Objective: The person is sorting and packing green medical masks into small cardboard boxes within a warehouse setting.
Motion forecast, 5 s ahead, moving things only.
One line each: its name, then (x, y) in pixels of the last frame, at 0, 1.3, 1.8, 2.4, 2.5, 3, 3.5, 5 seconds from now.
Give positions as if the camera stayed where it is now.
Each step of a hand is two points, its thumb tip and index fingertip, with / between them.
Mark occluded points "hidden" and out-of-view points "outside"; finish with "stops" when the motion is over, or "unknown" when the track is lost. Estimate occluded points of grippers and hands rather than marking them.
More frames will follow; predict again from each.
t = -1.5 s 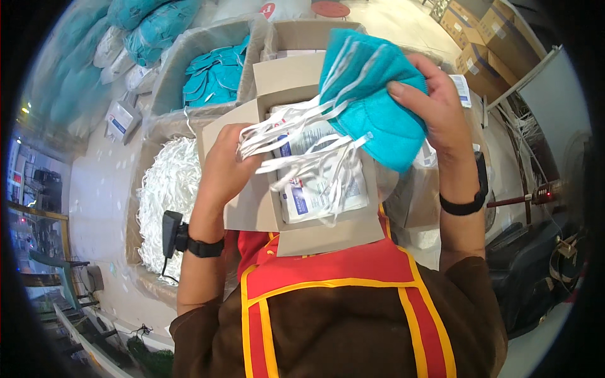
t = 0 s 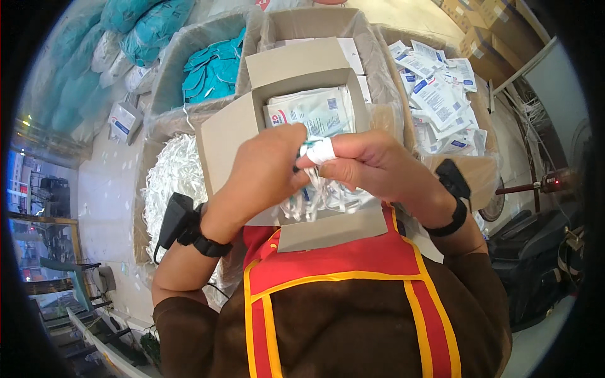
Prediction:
stack of teal masks: (305, 151) (270, 116) (291, 184) (309, 266) (232, 218) (245, 105) (277, 107) (299, 130)
bundle of white elastic straps: (320, 170) (291, 161) (306, 165) (375, 289) (409, 228) (335, 142) (301, 162) (335, 188)
left hand: (305, 170)/(300, 144) (249, 164)/(243, 145) (289, 190)/(285, 168) (269, 305)/(267, 303) (206, 260)/(209, 251) (231, 148)/(216, 139) (267, 147)/(258, 130) (303, 158)/(293, 124)
right hand: (324, 163)/(325, 179) (313, 152)/(303, 153) (324, 167)/(329, 159) (401, 297)/(413, 283) (434, 239)/(445, 226) (347, 133)/(328, 128) (296, 180)/(282, 168) (342, 131)/(312, 109)

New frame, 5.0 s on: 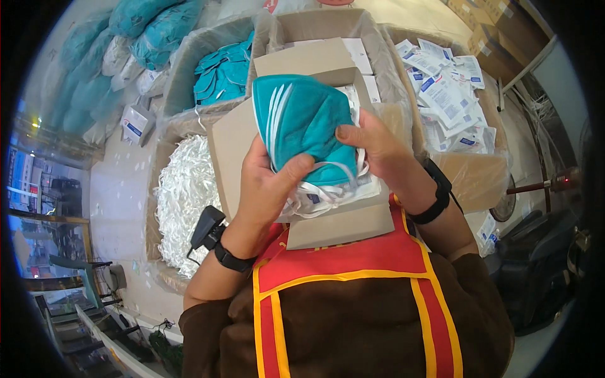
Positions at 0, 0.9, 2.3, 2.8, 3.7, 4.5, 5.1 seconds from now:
stack of teal masks: (304, 128) (324, 148) (265, 104) (253, 107) (286, 163) (328, 221) (212, 206)
bundle of white elastic straps: (340, 184) (338, 201) (377, 143) (350, 141) (352, 183) (346, 214) (459, 176)
left hand: (308, 154)/(299, 122) (290, 155)/(309, 142) (260, 145)/(327, 136) (245, 148)/(296, 122) (276, 178)/(279, 150) (323, 234)/(329, 212) (197, 236)/(195, 225)
right hand: (345, 128)/(318, 108) (333, 113)/(307, 126) (393, 121)/(368, 122) (353, 111)/(332, 117) (346, 185)/(332, 181) (358, 229)/(369, 212) (448, 185)/(448, 157)

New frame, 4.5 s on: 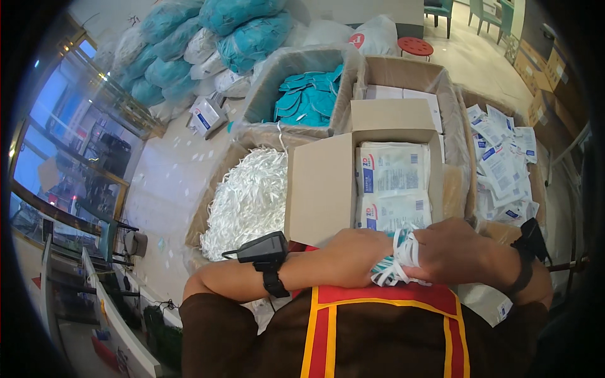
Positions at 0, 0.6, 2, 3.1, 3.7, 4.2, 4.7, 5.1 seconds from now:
stack of teal masks: (386, 260) (293, 220) (376, 210) hidden hidden hidden hidden hidden
bundle of white elastic straps: (404, 257) (499, 243) (408, 206) (441, 201) (381, 184) (176, 167) hidden hidden
single white elastic strap: hidden hidden hidden (367, 219) (367, 219) (367, 219) (369, 220) (354, 197)
left hand: (378, 270)/(389, 252) (269, 241)/(273, 231) (363, 230)/(373, 217) (275, 81)/(273, 83) (369, 195)/(379, 164) (174, 177)/(166, 163) (265, 187)/(262, 169) (369, 211)/(367, 179)
right hand: (410, 272)/(422, 260) (489, 249)/(494, 225) (404, 225)/(422, 217) (437, 193)/(427, 196) (366, 209)/(357, 202) (384, 225)/(375, 207) (380, 216)/(379, 214) (368, 198)/(363, 196)

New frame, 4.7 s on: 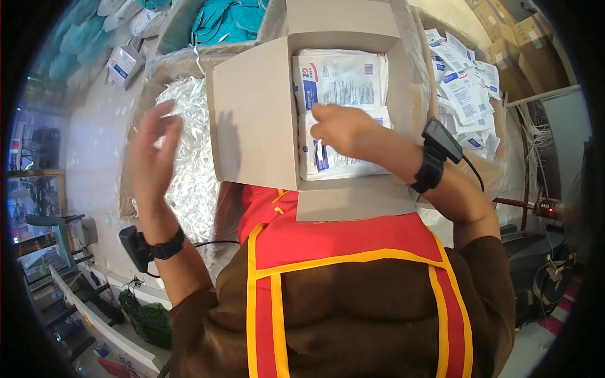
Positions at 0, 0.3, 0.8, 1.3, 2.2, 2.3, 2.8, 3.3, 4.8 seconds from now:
single white elastic strap: (315, 144) (295, 118) hidden hidden hidden hidden hidden hidden hidden
left hand: (177, 127)/(169, 104) (317, 135)/(309, 92) (110, 133)/(92, 123) unknown
right hand: (328, 138)/(325, 136) (314, 117)/(307, 115) (337, 126)/(336, 113) (351, 146)/(354, 136) (354, 166)/(358, 161) (353, 167)/(356, 161) (351, 164)/(355, 158) (362, 172)/(365, 167) (567, 242)/(575, 173)

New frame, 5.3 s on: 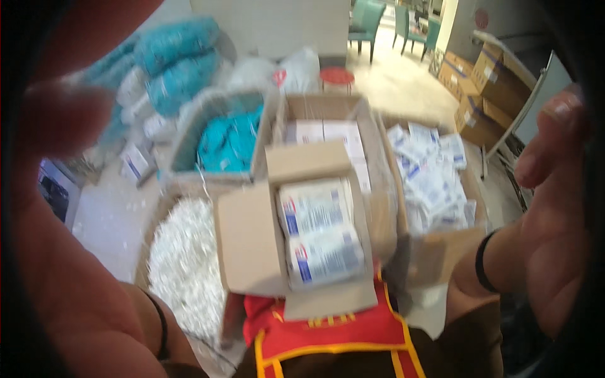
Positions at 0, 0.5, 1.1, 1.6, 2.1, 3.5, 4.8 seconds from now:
white printed mask packet: (324, 255) (324, 255) (324, 255) (324, 255) (319, 270) (319, 259) (335, 232)
white printed mask packet: (315, 208) (315, 208) (315, 208) (315, 208) (315, 208) (315, 208) (297, 215)

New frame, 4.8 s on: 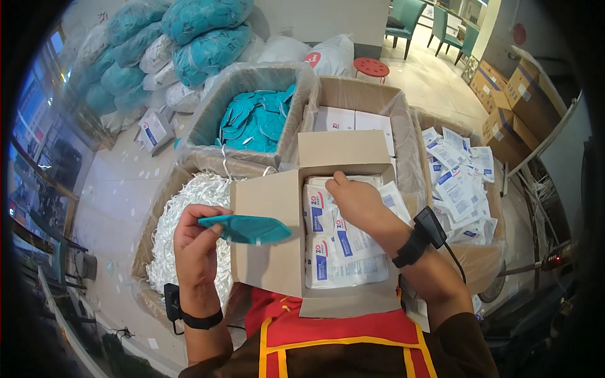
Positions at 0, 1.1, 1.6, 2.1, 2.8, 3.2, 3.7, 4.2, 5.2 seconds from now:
white printed mask packet: (364, 227) (417, 275) (379, 303) (372, 248) (365, 237) (389, 278) (429, 278) (390, 306) (368, 228)
white printed mask packet: (326, 201) (344, 281) (341, 278) (339, 213) (339, 233) (350, 272) (354, 284) (359, 297) (342, 225)
white printed mask packet: hidden (349, 209) (349, 209) (349, 209) (323, 199) (332, 263) (355, 275) (349, 276) (328, 211)
teal folded mask: (248, 229) (272, 257) (279, 312) (209, 284) (253, 276) (307, 278) (270, 253) (295, 311) (201, 283)
teal folded mask: hidden (342, 268) (324, 263) (217, 193) (259, 270) (317, 274) (275, 240) (307, 307) (203, 273)
teal folded mask: hidden hidden hidden hidden hidden hidden (359, 268) (343, 259) (206, 249)
left hand: (221, 228)/(217, 213) (270, 195)/(273, 203) (325, 278)/(329, 261) (178, 225)/(179, 224) (232, 214)/(235, 229) (332, 243)/(328, 234) (271, 190)/(268, 200) (328, 280)/(337, 253) (150, 231)/(161, 237)
right hand: (340, 199)/(337, 193) (359, 310)/(355, 306) (360, 267)/(365, 265) (362, 201)/(371, 200) (339, 205)/(342, 195) (350, 241)/(355, 235) (370, 308)/(371, 306) (370, 268)/(374, 266) (335, 198)/(341, 191)

